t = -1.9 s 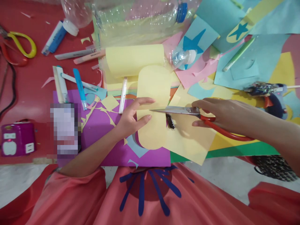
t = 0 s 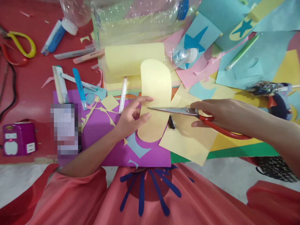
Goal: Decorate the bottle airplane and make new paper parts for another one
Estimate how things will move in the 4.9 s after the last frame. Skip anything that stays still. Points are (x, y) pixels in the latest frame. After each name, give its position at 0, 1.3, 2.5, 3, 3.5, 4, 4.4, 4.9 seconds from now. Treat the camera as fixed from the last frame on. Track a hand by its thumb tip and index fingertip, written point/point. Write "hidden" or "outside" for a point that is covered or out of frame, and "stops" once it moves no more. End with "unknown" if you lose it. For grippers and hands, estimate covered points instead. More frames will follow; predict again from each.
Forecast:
scissors with red and yellow handles: (198, 114) (193, 115) (210, 93) stops
rounded yellow paper piece: (156, 83) (164, 79) (152, 82) (160, 120) stops
rounded yellow paper piece: (153, 127) (157, 131) (153, 119) (151, 130) (143, 131) (146, 135) stops
yellow paper offcut with curved edges: hidden hidden hidden (161, 97) (161, 97) (155, 106) (225, 65) (229, 67)
black pen: (172, 122) (172, 122) (172, 122) (172, 122) (175, 121) (153, 106) stops
left hand: (150, 115)/(153, 101) (150, 116)/(156, 100) (142, 106)/(146, 100) (151, 116)/(146, 122) (146, 114)/(140, 122) (151, 118)/(144, 126) (152, 118)/(148, 123) (126, 96)/(131, 85)
right hand: (189, 123)/(188, 112) (185, 125)/(184, 113) (212, 104)/(210, 90) (171, 120)/(185, 122) (175, 123)/(182, 122) (160, 105)/(163, 107) (233, 66)/(238, 58) (158, 110)/(157, 104)

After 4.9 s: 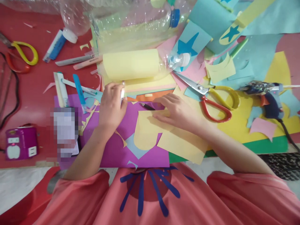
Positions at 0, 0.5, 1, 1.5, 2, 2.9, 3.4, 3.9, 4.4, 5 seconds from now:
white pen: (122, 94) (104, 98) stops
peach paper sheet: hidden hidden hidden hidden hidden (147, 87) (147, 87) (147, 87) (131, 82) (131, 76)
large yellow paper sheet: (135, 84) (135, 84) (133, 84) (132, 79) (133, 82) (132, 80) (132, 79) (131, 74) (130, 71) (129, 64)
left hand: (124, 99)/(128, 89) (126, 100)/(134, 96) (141, 100)/(146, 90) (141, 99)/(146, 90) (142, 101)/(148, 93) (144, 100)/(148, 91) (144, 100)/(147, 90) (145, 100)/(145, 89) (145, 101)/(148, 91) (143, 92)/(147, 83)
right hand: (155, 112)/(154, 106) (162, 99)/(154, 99) (162, 88)/(152, 88) (164, 87)/(154, 88) (166, 88)/(154, 90) (165, 88)/(153, 88) (164, 88)/(153, 89) (163, 89)/(152, 84) (164, 89)/(151, 82) (158, 87)/(152, 80)

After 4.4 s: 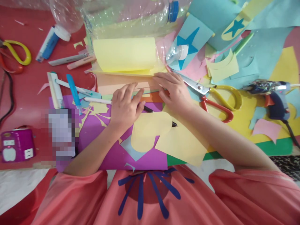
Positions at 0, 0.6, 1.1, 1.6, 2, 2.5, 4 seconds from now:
rounded yellow paper piece: (155, 123) (155, 123) (155, 123) (155, 123) (155, 123) (155, 123) (145, 133)
peach paper sheet: (127, 83) (126, 76) (136, 80) (138, 93) (142, 93) (134, 99) (202, 90)
plastic bottle wrapped in yellow paper: (133, 54) (133, 54) (133, 54) (133, 54) (132, 66) (130, 59) (121, 56)
large yellow paper sheet: (127, 71) (125, 63) (120, 56) (130, 86) (137, 82) (139, 74) (123, 82)
left hand: (142, 102)/(145, 92) (139, 93)/(144, 83) (114, 87)/(119, 82) (114, 89)/(117, 51) (133, 89)/(143, 57) (132, 68)/(138, 51) (142, 144)/(151, 134)
right hand: (162, 89)/(149, 82) (156, 87)/(149, 80) (158, 90)/(150, 77) (162, 89)/(155, 94) (161, 93)/(153, 96) (161, 112)/(155, 108) (197, 134)/(195, 114)

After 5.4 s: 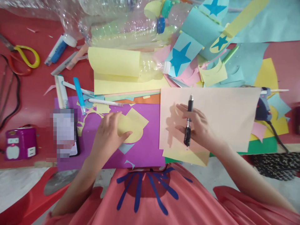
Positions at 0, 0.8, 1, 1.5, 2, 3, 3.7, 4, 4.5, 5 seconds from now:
rounded yellow paper piece: (129, 128) (124, 129) (118, 125) (156, 107) (167, 98) (146, 93) stops
black pen: (189, 121) (165, 125) (159, 122) (178, 106) (186, 97) (166, 108) (183, 112) (177, 98) (191, 93) (195, 89)
peach paper sheet: (209, 119) (187, 130) (183, 129) (183, 129) (182, 128) (182, 126) (183, 128) stops
left hand: (127, 130)/(123, 119) (121, 124)/(117, 126) (110, 119)/(107, 125) (153, 126)/(153, 119) (158, 142)/(159, 124) (158, 129)/(156, 112) (158, 128)/(156, 111) (157, 127)/(157, 111) (158, 126)/(159, 109) (158, 126)/(160, 109)
right hand: (176, 127)/(178, 117) (157, 133)/(154, 117) (152, 130)/(150, 117) (164, 107)/(169, 103) (172, 101)/(177, 96) (160, 112)/(155, 107) (167, 107)/(163, 110) (165, 89)/(155, 92) (166, 86)/(166, 96) (165, 95)/(177, 101)

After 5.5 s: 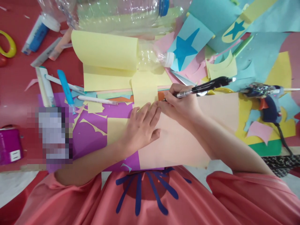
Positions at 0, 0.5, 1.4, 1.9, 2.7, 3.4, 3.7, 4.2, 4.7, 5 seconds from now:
rounded yellow paper piece: (145, 90) (144, 90) (145, 90) (137, 89) (128, 93) stops
black pen: (200, 88) (200, 89) (140, 75) stops
peach paper sheet: (187, 131) (187, 131) (187, 131) (187, 131) (183, 129) (180, 102) (180, 125) (170, 135) stops
left hand: (157, 126)/(159, 108) (157, 126)/(159, 108) (157, 127)/(159, 108) (154, 121)/(153, 101) (154, 121)/(150, 91) (151, 118)/(150, 88) (153, 120)/(152, 94) (157, 124)/(158, 108) (152, 123)/(156, 106) (159, 119)/(151, 104)
right hand: (164, 95)/(178, 100) (165, 94)/(180, 99) (167, 92)/(164, 76) (168, 96)/(163, 101) (189, 100)/(193, 105) (206, 52)/(209, 64) (178, 74)/(181, 82) (154, 95)/(157, 102) (155, 100)/(159, 102) (155, 104)/(159, 99)

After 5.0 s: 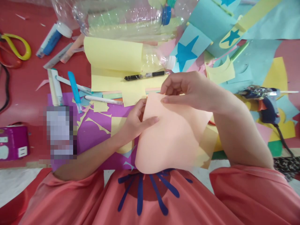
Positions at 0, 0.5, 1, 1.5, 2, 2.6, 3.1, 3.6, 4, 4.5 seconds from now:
peach paper sheet: (170, 133) (170, 130) (172, 139) (170, 139) (170, 136) (171, 137) (172, 138) (173, 138) (173, 138) (171, 140)
left hand: (162, 117)/(154, 103) (158, 114)/(150, 101) (155, 108)/(151, 109) (152, 105)/(148, 110) (149, 103)/(144, 111) (146, 101)/(141, 113) (142, 100)/(141, 114) (144, 100)/(147, 110) (144, 102)/(148, 100) (148, 103)/(150, 101)
right hand: (158, 103)/(162, 99) (164, 101)/(171, 103) (160, 107)/(174, 107) (158, 106)/(175, 103) (166, 105)/(178, 107) (167, 105)/(179, 107) (168, 105)/(179, 108) (169, 105)/(179, 107) (169, 105)/(178, 108) (165, 108)/(173, 110)

